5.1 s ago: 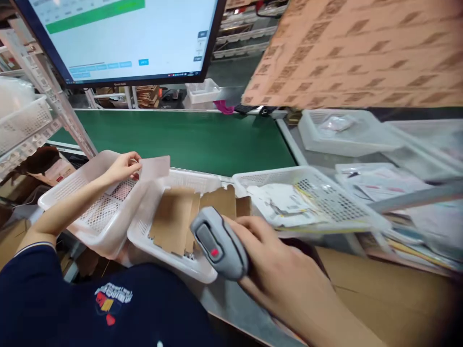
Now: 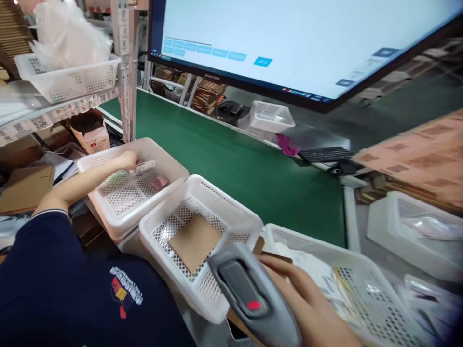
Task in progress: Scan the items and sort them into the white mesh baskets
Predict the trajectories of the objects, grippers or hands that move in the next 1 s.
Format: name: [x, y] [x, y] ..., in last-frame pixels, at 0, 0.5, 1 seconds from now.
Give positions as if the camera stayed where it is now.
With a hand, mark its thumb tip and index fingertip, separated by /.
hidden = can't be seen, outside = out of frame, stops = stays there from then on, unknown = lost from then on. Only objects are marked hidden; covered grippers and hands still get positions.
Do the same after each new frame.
white printed shipping label: hidden [188, 241] [193, 267]

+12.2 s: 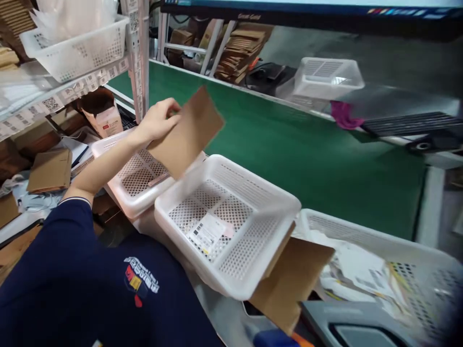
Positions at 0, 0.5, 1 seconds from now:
flat brown cardboard mailer: [187, 133] [215, 206] [215, 206]
slim pink and white item: hidden [157, 181] [184, 157]
left hand: [178, 121]/[180, 115] [164, 178]/[161, 177] [195, 155]/[187, 155]

